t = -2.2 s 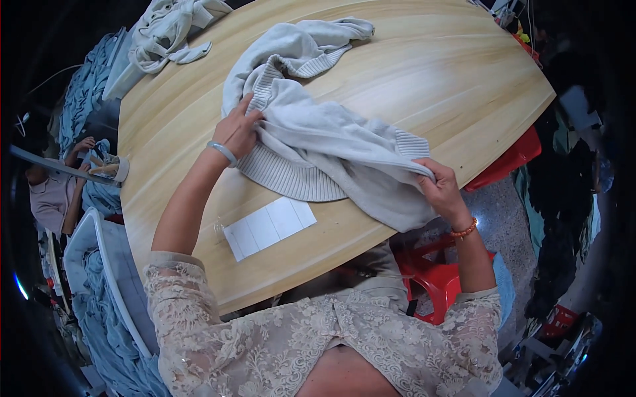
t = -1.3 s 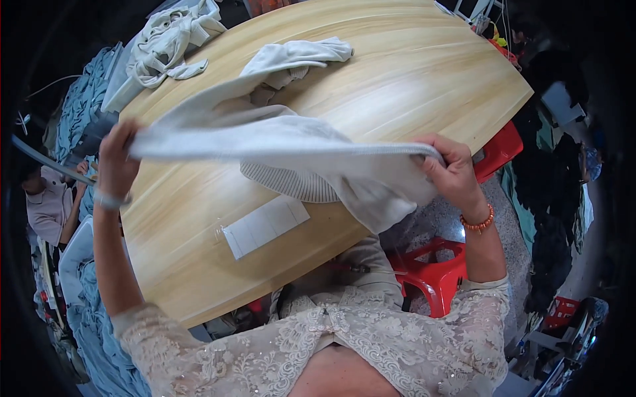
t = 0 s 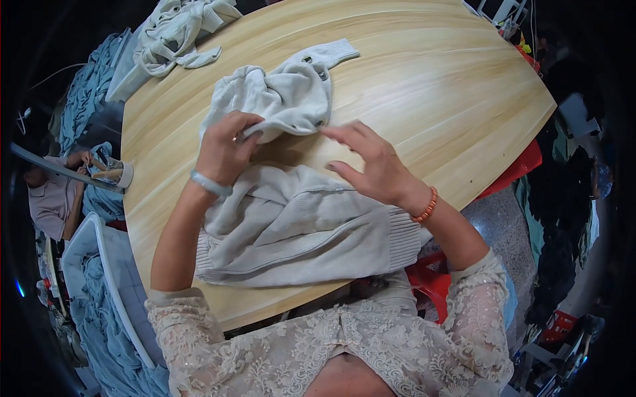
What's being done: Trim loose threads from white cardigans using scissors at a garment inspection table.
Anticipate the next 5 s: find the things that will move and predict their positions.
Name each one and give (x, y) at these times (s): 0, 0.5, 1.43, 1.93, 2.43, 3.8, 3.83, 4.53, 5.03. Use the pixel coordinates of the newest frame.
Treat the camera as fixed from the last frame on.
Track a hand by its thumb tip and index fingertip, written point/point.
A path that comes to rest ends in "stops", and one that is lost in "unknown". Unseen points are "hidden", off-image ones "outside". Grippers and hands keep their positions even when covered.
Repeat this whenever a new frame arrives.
white buttoned cardigan: (278, 184) (264, 191) (277, 196) (282, 193) (296, 197) (294, 191) (295, 189) (303, 202) (294, 191)
red-handled tool with long metal tip: (364, 285) (364, 285) (364, 285) (364, 285) (364, 285) (364, 271) (363, 272) (446, 272) (462, 253)
left hand: (256, 138)/(260, 124) (117, 206)/(112, 196) (159, 220)/(157, 208) (179, 215)/(177, 203) (234, 266)/(222, 245) (203, 245)/(206, 238) (201, 245)/(205, 237) (388, 234)/(398, 220) (409, 237)/(416, 217)
right hand: (336, 162)/(329, 134) (307, 107)/(293, 88) (322, 141)/(311, 126) (393, 92)/(382, 85) (384, 296)/(384, 288) (364, 287)/(362, 272) (364, 283)/(360, 269) (451, 284)/(449, 272) (467, 271)/(469, 259)

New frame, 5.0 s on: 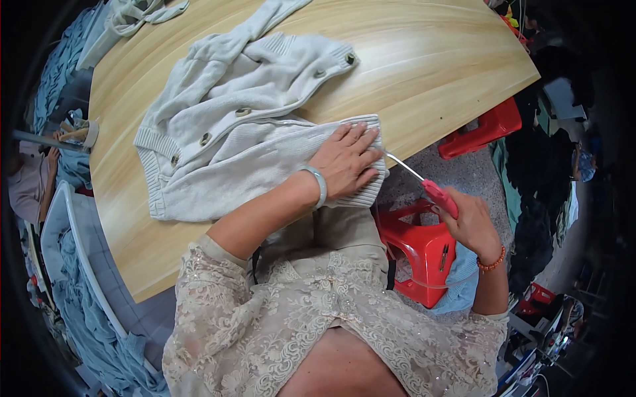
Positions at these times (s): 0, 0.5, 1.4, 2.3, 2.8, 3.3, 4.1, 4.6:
white buttoned cardigan: (248, 124) (243, 123) (223, 131) (223, 131) (223, 131) (236, 126) (227, 124) (221, 151)
red-handled tool with long metal tip: (432, 191) (361, 170) (361, 187) (338, 183) (277, 214) (347, 25) (370, 42) (332, 158)
left hand: (373, 171)/(380, 150) (374, 178)/(385, 149) (249, 199)/(241, 167) (256, 203)/(255, 171) (185, 197)/(183, 179) (179, 166)/(171, 146) (143, 200)/(142, 183) (176, 198)/(169, 184)
right hand: (439, 210)/(441, 196) (380, 182)/(379, 167) (384, 199)/(372, 182) (353, 201)/(352, 183) (298, 225)/(294, 205) (341, 45)/(354, 60) (364, 78)/(374, 81) (344, 175)/(337, 152)

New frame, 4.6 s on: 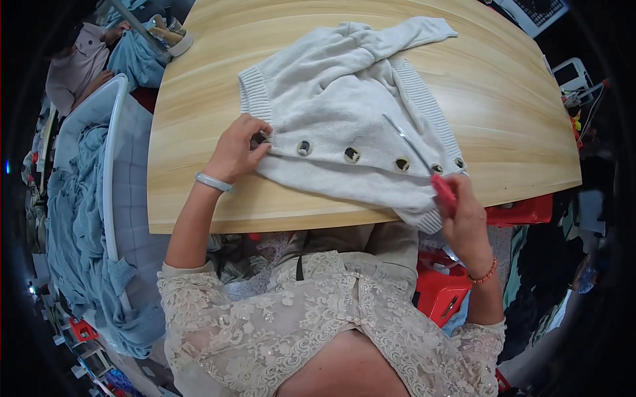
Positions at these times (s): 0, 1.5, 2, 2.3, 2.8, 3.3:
white buttoned cardigan: (343, 129) (366, 124) (379, 128) (367, 131) (382, 128) (390, 125)
red-handled tool with long metal tip: (439, 185) (405, 213) (416, 222) (446, 231) (464, 232) (465, 236)
left hand: (265, 147)/(266, 130) (349, 173)/(357, 150) (367, 167)/(372, 149) (387, 172)/(393, 163) (433, 174)/(437, 157) (440, 175)/(444, 165)
right hand: (442, 202)/(448, 182) (408, 230)/(415, 215) (418, 238)/(423, 223) (447, 250)/(454, 237) (463, 248)/(469, 236) (464, 253)/(470, 242)

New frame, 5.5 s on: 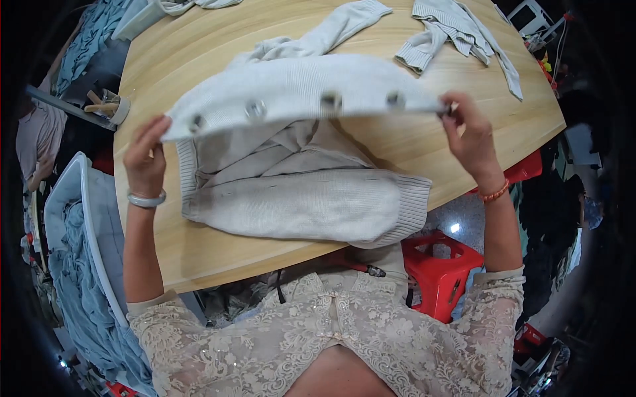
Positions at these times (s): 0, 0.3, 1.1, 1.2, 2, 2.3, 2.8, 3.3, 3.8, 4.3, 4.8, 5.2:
white buttoned cardigan: (298, 144) (301, 151) (296, 139) (295, 138) (287, 138) (285, 149) (285, 150) (289, 147) (295, 145) (305, 142) (316, 139) (322, 140)
left hand: (155, 143)/(166, 121) (196, 198)/(191, 169) (234, 230)/(232, 224) (235, 230)/(235, 224) (241, 193)/(233, 180) (256, 206)/(253, 202) (265, 227)/(267, 206) (246, 222)/(251, 215) (235, 202)/(236, 189) (278, 197)/(279, 197) (271, 222)/(275, 199) (260, 206)/(269, 197)
right hand: (445, 114)/(445, 97) (419, 189)/(419, 161) (248, 239)/(236, 217) (238, 238)/(229, 218) (261, 235)/(253, 230) (264, 225)/(256, 219) (271, 223)/(260, 204) (276, 223)/(256, 212) (287, 220)/(294, 215) (286, 223)/(283, 211) (279, 215)/(285, 198) (280, 216)/(282, 202)

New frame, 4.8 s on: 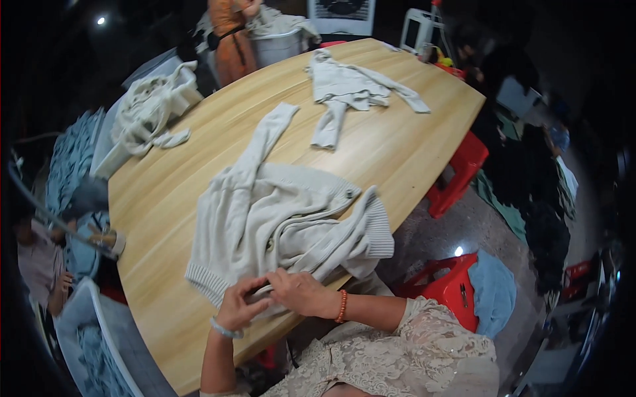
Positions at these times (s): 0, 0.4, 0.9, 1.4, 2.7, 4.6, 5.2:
white buttoned cardigan: (278, 228) (284, 228) (278, 233) (279, 236) (291, 230) (281, 246) (281, 247)
left hand: (268, 299)/(266, 282) (256, 292)/(261, 282) (253, 292)/(251, 289) (272, 256)/(269, 246) (275, 276)/(276, 266) (277, 287)/(278, 281) (297, 246)/(291, 240)
right hand: (273, 293)/(273, 279) (274, 294)/(272, 283) (289, 291)/(286, 284) (300, 281)/(298, 272) (289, 277)/(289, 270) (310, 287)/(306, 282) (323, 277)/(318, 270)

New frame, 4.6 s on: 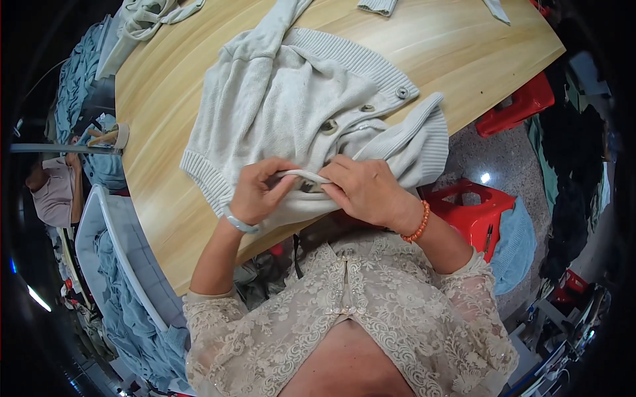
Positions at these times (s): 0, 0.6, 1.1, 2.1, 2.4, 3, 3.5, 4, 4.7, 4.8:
white buttoned cardigan: (303, 124) (302, 126) (318, 124) (319, 129) (314, 131) (303, 135) (295, 139) (284, 136) (302, 139) (303, 139)
left hand: (292, 177)/(294, 169) (324, 127)/(318, 118) (333, 142)/(335, 135) (321, 164)/(327, 156) (315, 180)/(309, 175) (350, 159)/(351, 151) (346, 182)/(347, 178) (355, 163)/(355, 165) (329, 175)/(341, 165) (329, 173)/(341, 165)
right hand: (333, 184)/(329, 176) (351, 173)/(348, 163) (345, 172)/(344, 157) (355, 163)/(346, 153) (347, 183)/(348, 175) (368, 183)/(367, 174) (363, 196)/(364, 183) (363, 188)/(364, 159) (363, 186)/(355, 166) (367, 182)/(358, 166)

